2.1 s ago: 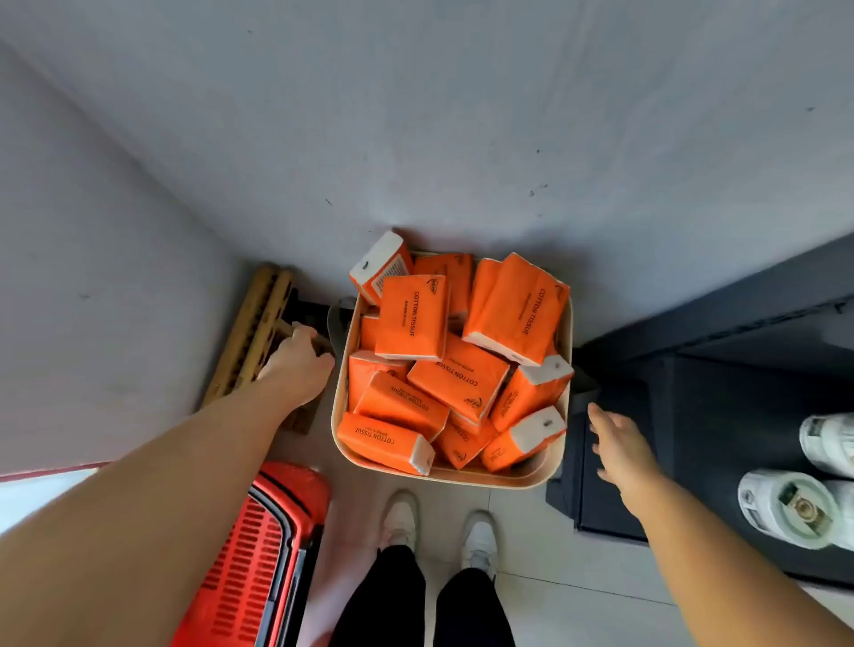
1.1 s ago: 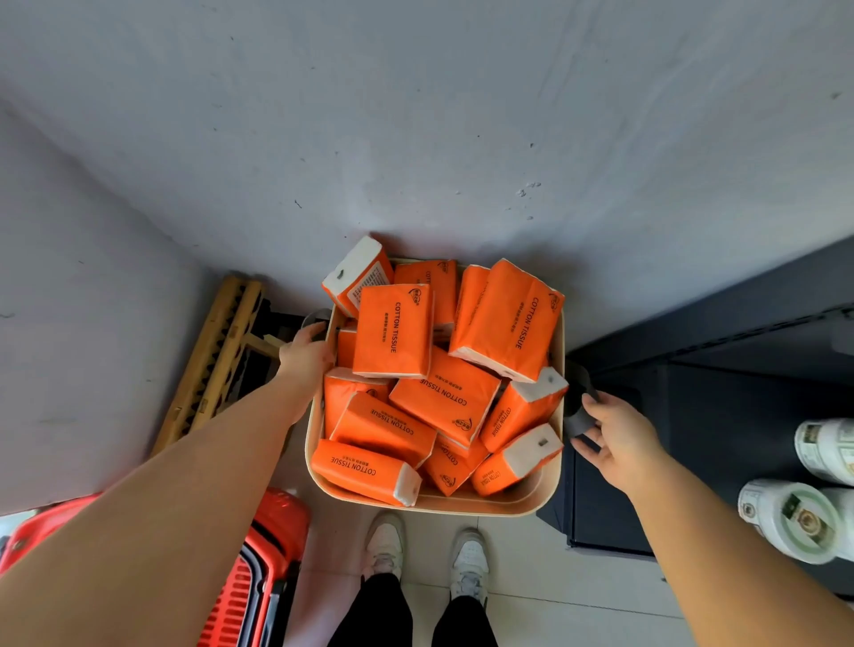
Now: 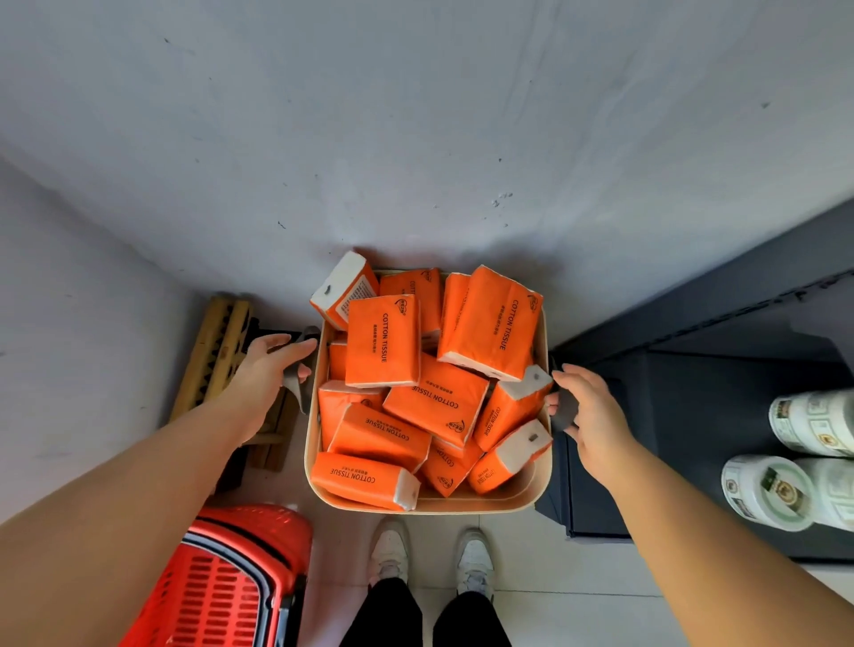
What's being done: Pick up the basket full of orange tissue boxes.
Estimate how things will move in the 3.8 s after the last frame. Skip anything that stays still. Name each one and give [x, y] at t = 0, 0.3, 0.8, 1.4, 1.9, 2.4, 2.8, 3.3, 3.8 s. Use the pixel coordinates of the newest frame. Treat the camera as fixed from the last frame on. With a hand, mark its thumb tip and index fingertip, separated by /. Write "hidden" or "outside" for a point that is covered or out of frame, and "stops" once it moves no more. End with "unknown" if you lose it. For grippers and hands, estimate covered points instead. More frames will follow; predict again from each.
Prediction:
beige basket of orange tissue packs: [430, 394] [427, 409] [465, 534] outside outside hidden hidden hidden hidden
pair of orange tissue packs: [491, 321] [502, 323] [590, 395] outside outside hidden hidden hidden hidden
left hand: [316, 338]/[295, 336] [334, 332]/[292, 309] [372, 412]/[298, 345] outside/[479, 571] outside unknown
right hand: [555, 372]/[557, 363] [565, 364]/[559, 366] [719, 443]/[665, 521] outside unknown

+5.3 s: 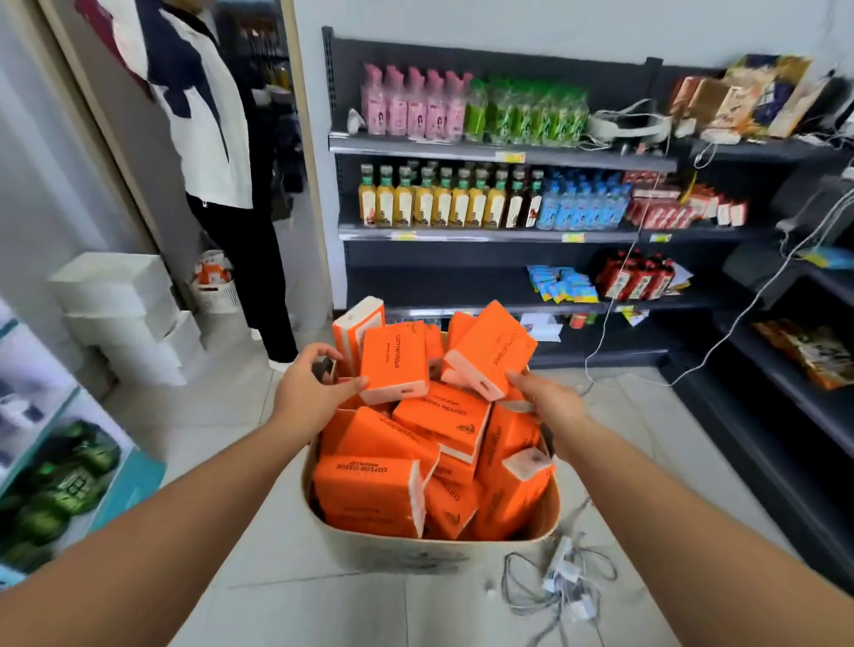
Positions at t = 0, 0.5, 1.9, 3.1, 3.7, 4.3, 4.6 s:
beige basket of orange tissue packs: [431, 454] [388, 345] [369, 292] [385, 313] [394, 364] [410, 392] [405, 389]
pair of orange tissue packs: [490, 351] [427, 257] [388, 226] [391, 253] [396, 309] [408, 340] [411, 343]
left hand: [368, 376]/[344, 356] [345, 272]/[332, 262] [336, 244]/[326, 242] [354, 278]/[342, 277] [366, 338]/[356, 338] [386, 363]/[375, 374] [391, 371]/[376, 349]
right hand: [504, 373]/[508, 372] [433, 265]/[445, 279] [395, 232]/[402, 246] [401, 260]/[403, 266] [408, 317]/[409, 319] [415, 344]/[419, 353] [422, 353]/[422, 355]

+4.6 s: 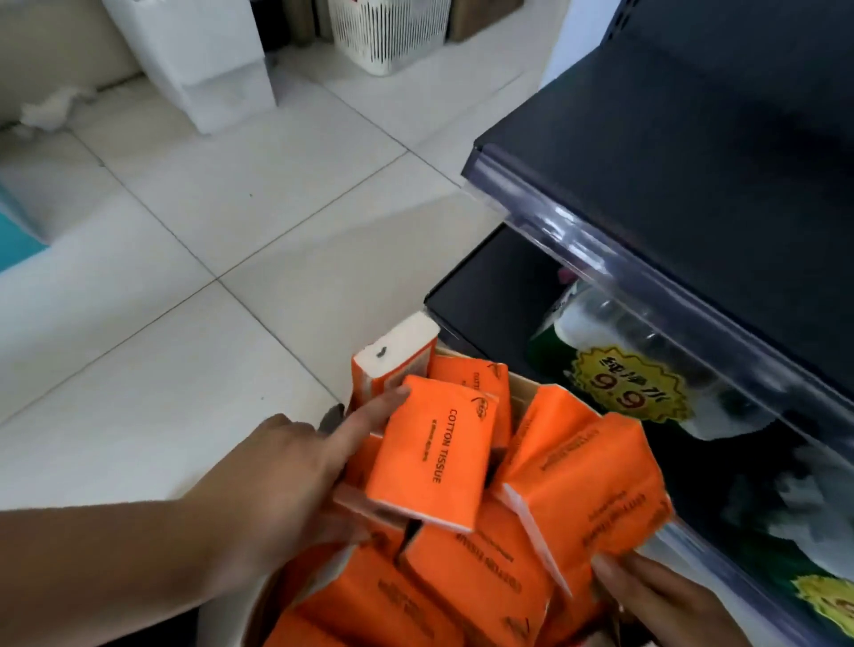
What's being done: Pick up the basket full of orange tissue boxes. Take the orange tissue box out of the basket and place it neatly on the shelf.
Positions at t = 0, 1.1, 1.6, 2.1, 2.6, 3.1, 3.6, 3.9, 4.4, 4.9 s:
beige basket of orange tissue packs: [447, 527] outside outside outside outside outside stops
pair of orange tissue packs: [582, 488] [597, 561] [574, 564] [566, 592] [646, 617] outside outside outside outside outside
left hand: [389, 524]/[407, 384] [410, 593]/[436, 493] [358, 501]/[335, 459] [418, 508]/[411, 507] [525, 503]/[499, 499] [656, 546]/[599, 530] outside outside outside outside
right hand: [587, 584]/[581, 572] outside/[645, 562] [566, 609]/[623, 483] [544, 583]/[665, 497] [641, 614]/[711, 553] outside outside outside outside outside

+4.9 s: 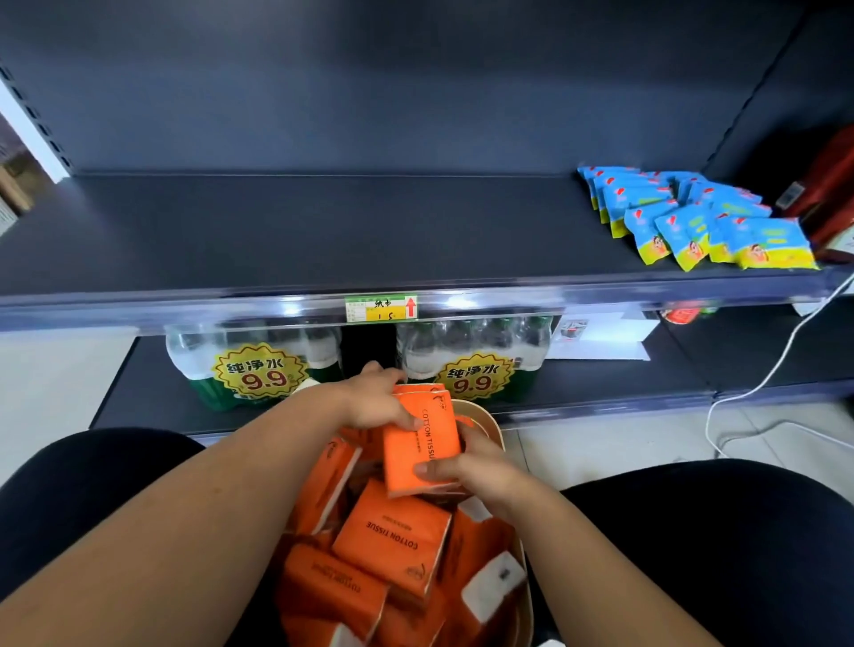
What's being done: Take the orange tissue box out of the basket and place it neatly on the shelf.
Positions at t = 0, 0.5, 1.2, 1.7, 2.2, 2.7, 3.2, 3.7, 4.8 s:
pair of orange tissue packs: [423, 440] [406, 438] [417, 424] [419, 424] [423, 378] [515, 235] [559, 211] [556, 174] [563, 162]
left hand: [422, 424]/[406, 370] [415, 454]/[411, 365] [398, 468]/[380, 359] [377, 448]/[386, 376] [384, 417]/[401, 338] [500, 263]/[476, 202] [550, 237]/[526, 194] [552, 199]/[542, 181] [535, 185]/[514, 171]
right hand: [414, 480]/[427, 432] [399, 466]/[420, 404] [425, 477]/[444, 372] [434, 471]/[452, 382] [429, 427]/[454, 348] [535, 256]/[555, 185] [582, 228]/[594, 204] [572, 200]/[577, 190] [560, 194]/[565, 184]

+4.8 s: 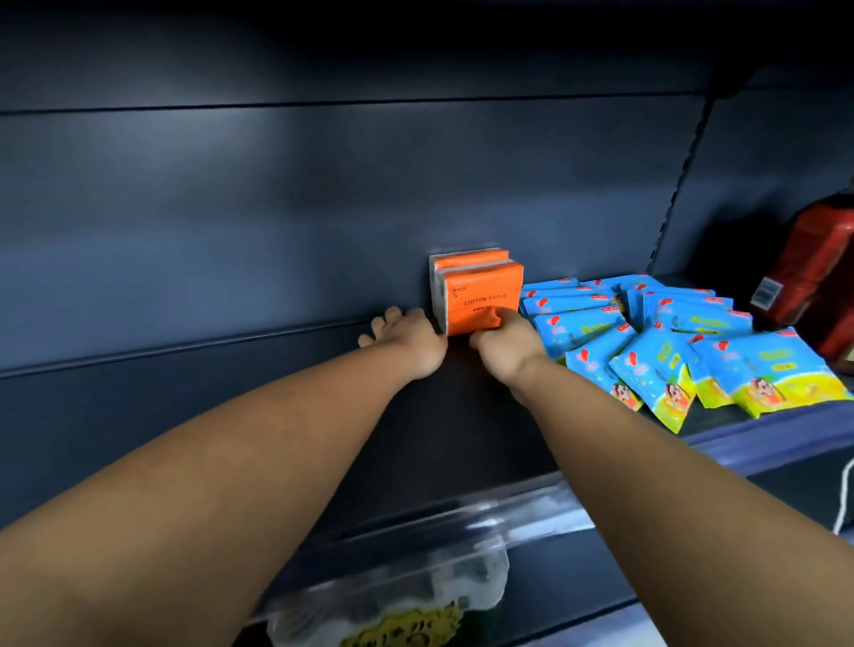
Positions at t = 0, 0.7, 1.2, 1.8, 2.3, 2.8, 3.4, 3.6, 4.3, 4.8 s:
pair of orange tissue packs: outside outside outside outside [56, 602] [386, 404] [487, 320] [488, 313] [497, 318] [493, 321]
left hand: [442, 329]/[416, 312] outside outside outside [143, 646]/[185, 442] [386, 445]/[347, 363] [481, 347]/[433, 315] [472, 339]/[438, 320] [485, 362]/[434, 310] [308, 467]/[306, 393]
right hand: [475, 337]/[483, 319] outside outside outside [264, 604]/[286, 420] [444, 419]/[444, 360] [484, 324]/[504, 328] [492, 320]/[522, 322] [486, 333]/[482, 332] [386, 457]/[408, 406]

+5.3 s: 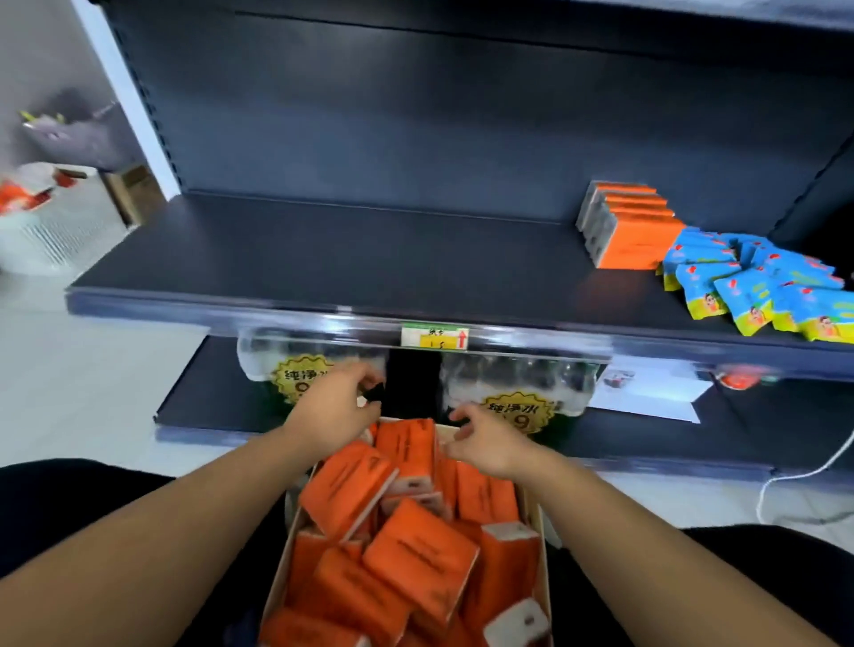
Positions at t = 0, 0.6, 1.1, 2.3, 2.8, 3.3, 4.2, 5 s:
pair of orange tissue packs: [400, 451] [377, 429] [401, 443] [406, 437] [457, 428] [498, 355] [635, 275] [662, 257]
left hand: [377, 403]/[380, 379] [350, 432]/[343, 415] [395, 436]/[393, 419] [385, 390]/[388, 386] [444, 422]/[440, 384] [475, 361]/[467, 328] [610, 305]/[587, 246] [633, 297]/[603, 249]
right hand: [436, 448]/[450, 421] [402, 453]/[417, 468] [427, 419]/[416, 439] [396, 435]/[411, 422] [448, 437]/[450, 364] [506, 403]/[511, 329] [648, 289]/[667, 245] [665, 273]/[696, 271]

